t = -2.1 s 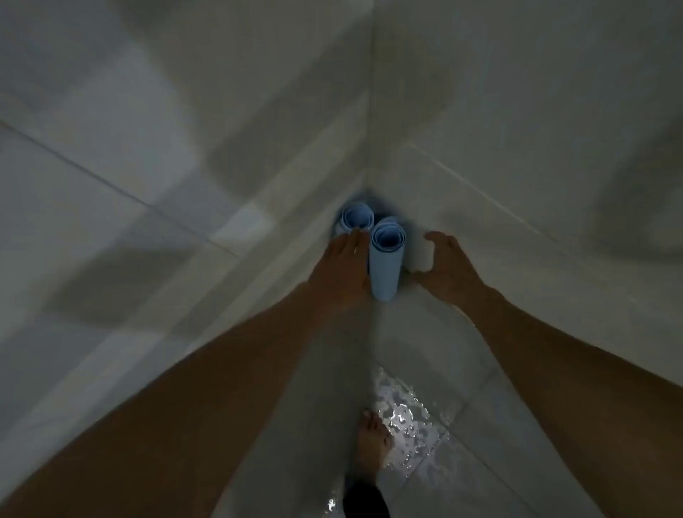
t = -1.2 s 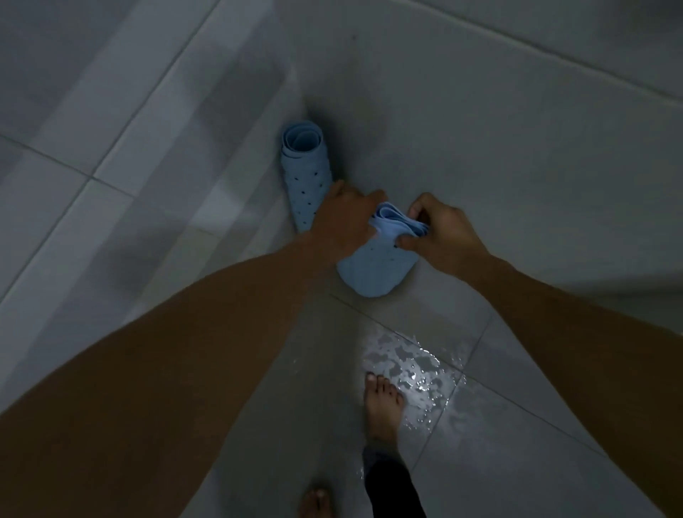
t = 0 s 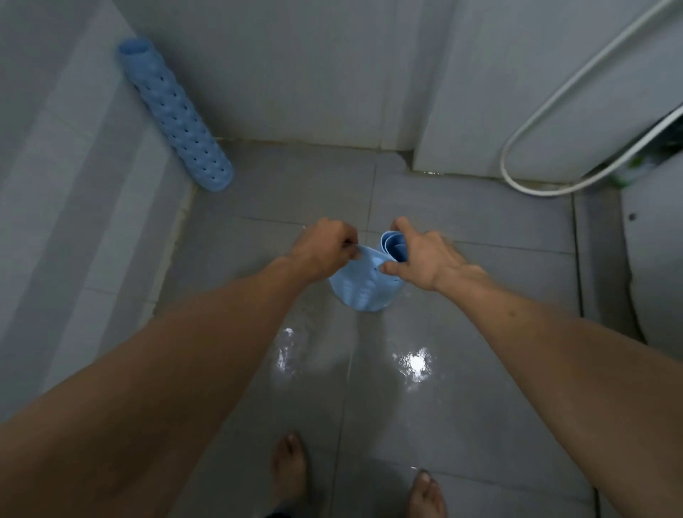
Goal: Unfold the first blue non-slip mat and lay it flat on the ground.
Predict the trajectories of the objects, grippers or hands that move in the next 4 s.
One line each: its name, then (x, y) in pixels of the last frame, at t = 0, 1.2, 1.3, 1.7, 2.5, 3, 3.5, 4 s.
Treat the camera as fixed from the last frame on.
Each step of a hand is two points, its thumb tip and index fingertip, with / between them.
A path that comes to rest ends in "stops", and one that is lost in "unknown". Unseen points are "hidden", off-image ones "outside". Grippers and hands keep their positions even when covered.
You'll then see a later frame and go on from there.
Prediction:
blue non-slip bath mat: (367, 277) (350, 286) (344, 282) (317, 281) (384, 319) (380, 310) (378, 305) (380, 294)
left hand: (354, 252)/(352, 251) (337, 227)/(328, 218) (329, 224)/(322, 216) (270, 223)/(263, 219) (282, 224)/(278, 222) (319, 236)/(317, 233) (343, 266)/(331, 244) (347, 266)/(335, 244)
right hand: (379, 266)/(396, 233) (382, 256)/(393, 232) (381, 255)/(387, 226) (390, 260)/(396, 231) (487, 295)/(496, 282) (449, 267)/(457, 245) (412, 273)/(423, 254) (400, 272)/(414, 253)

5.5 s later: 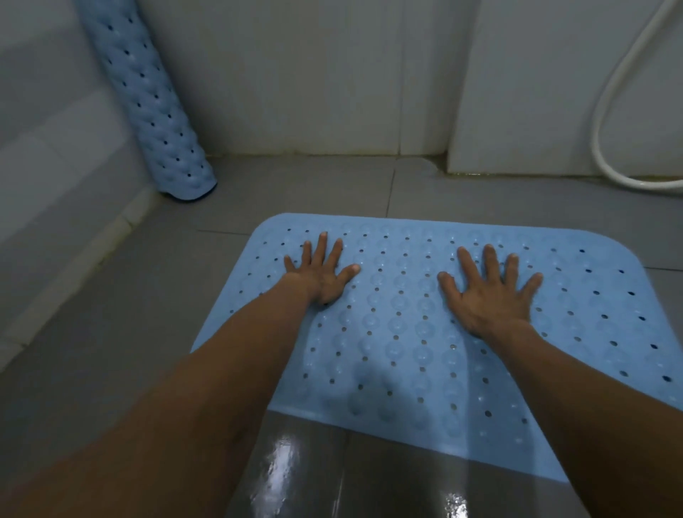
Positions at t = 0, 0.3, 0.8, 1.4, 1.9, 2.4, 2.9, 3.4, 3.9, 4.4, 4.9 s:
left hand: (360, 264)/(340, 239) (303, 236)/(297, 216) (307, 232)/(301, 210) (303, 235)/(292, 213) (306, 235)/(292, 212) (306, 233)/(293, 213) (402, 239)/(378, 217) (485, 243)/(462, 216) stops
right hand: (446, 271)/(468, 247) (365, 251)/(382, 225) (336, 235)/(355, 214) (328, 235)/(352, 213) (329, 234)/(354, 211) (331, 235)/(357, 214) (462, 234)/(474, 208) (526, 246)/(541, 220) stops

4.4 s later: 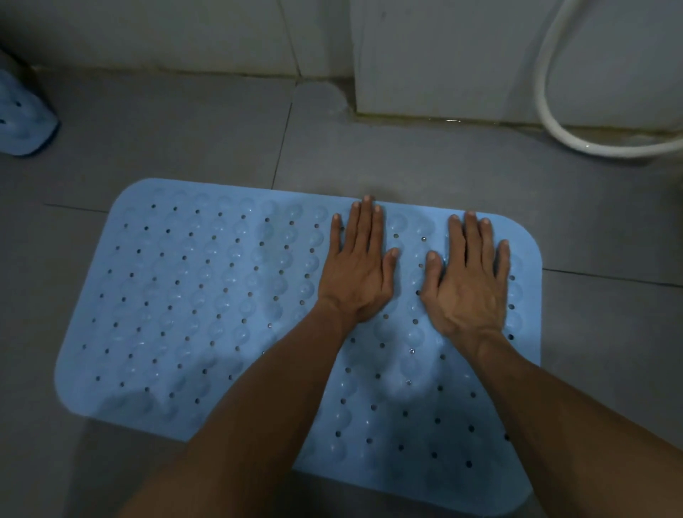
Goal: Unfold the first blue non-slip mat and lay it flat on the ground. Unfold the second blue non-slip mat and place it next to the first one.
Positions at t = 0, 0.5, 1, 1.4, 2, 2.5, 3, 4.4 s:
blue non-slip bath mat: (21, 115) (21, 115) (21, 115) (21, 115) (21, 115) (21, 115) (21, 115) outside
left hand: (391, 248)/(372, 209) (388, 247)/(370, 208) (250, 342)/(232, 297) (251, 332)/(237, 286) (257, 330)/(240, 285) (255, 332)/(243, 289) (126, 308)/(99, 232) outside
right hand: (436, 253)/(462, 219) (434, 255)/(463, 220) (276, 354)/(308, 308) (283, 346)/(313, 304) (288, 344)/(317, 303) (281, 347)/(313, 304) (234, 311)/(258, 244) outside

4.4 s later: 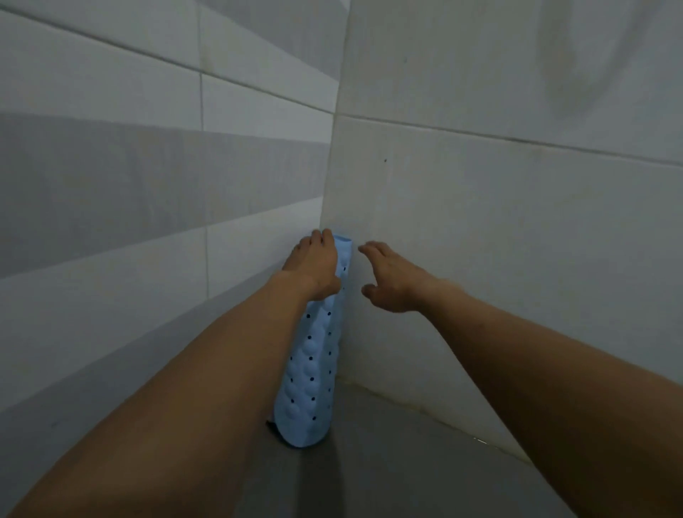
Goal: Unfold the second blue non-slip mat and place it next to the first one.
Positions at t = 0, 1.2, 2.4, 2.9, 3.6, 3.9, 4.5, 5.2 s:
blue non-slip bath mat: (316, 347) (429, 424) hidden hidden hidden hidden hidden hidden
left hand: (336, 279)/(325, 231) (425, 263)/(423, 251) unknown
right hand: (363, 286)/(363, 241) (454, 267)/(461, 262) unknown

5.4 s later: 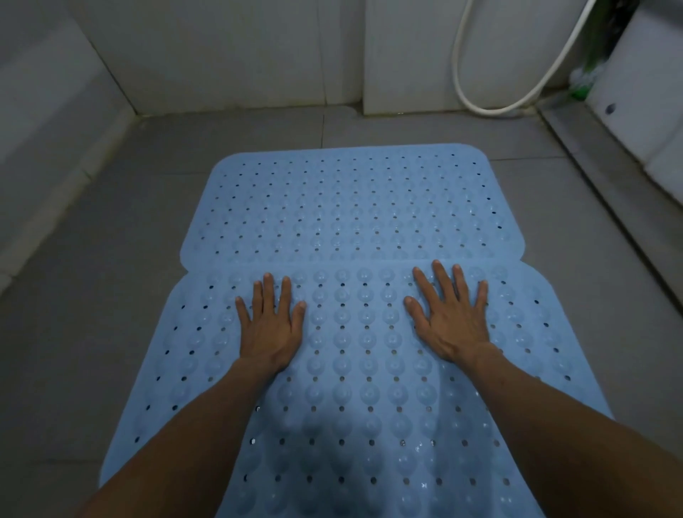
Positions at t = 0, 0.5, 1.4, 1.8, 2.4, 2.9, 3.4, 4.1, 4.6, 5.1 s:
blue non-slip bath mat: (365, 385) (360, 392) (357, 382) (351, 395) (358, 390) stops
left hand: (300, 303)/(282, 276) (295, 313)/(276, 285) (313, 298)/(311, 269) (325, 309)/(314, 278) (323, 302)/(314, 270) (316, 297)/(306, 268) (231, 303)/(218, 276) (239, 306)/(230, 279) stops
right hand: (410, 299)/(421, 267) (406, 306)/(417, 273) (394, 297)/(409, 266) (400, 309)/(415, 275) (396, 301)/(411, 269) (394, 300)/(409, 270) (269, 302)/(284, 272) (266, 304)/(283, 276) stops

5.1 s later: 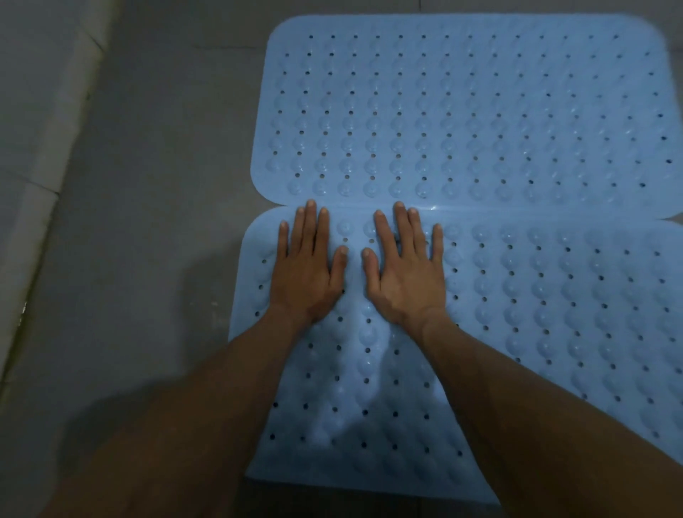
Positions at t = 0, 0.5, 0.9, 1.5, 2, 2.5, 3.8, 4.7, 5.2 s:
left hand: (339, 250)/(320, 213) (383, 251)/(355, 216) (542, 262)/(512, 223) (561, 261)/(532, 223) (556, 262)/(530, 222) (558, 265)/(526, 226) (449, 376)/(423, 330) (450, 375)/(424, 330) (544, 404)/(471, 323)
right hand: (368, 252)/(385, 213) (449, 266)/(459, 224) (612, 265)/(626, 225) (617, 262)/(625, 225) (610, 263)/(625, 225) (611, 265)/(623, 228) (481, 371)/(498, 327) (480, 372)/(500, 325) (681, 383)/(661, 297)

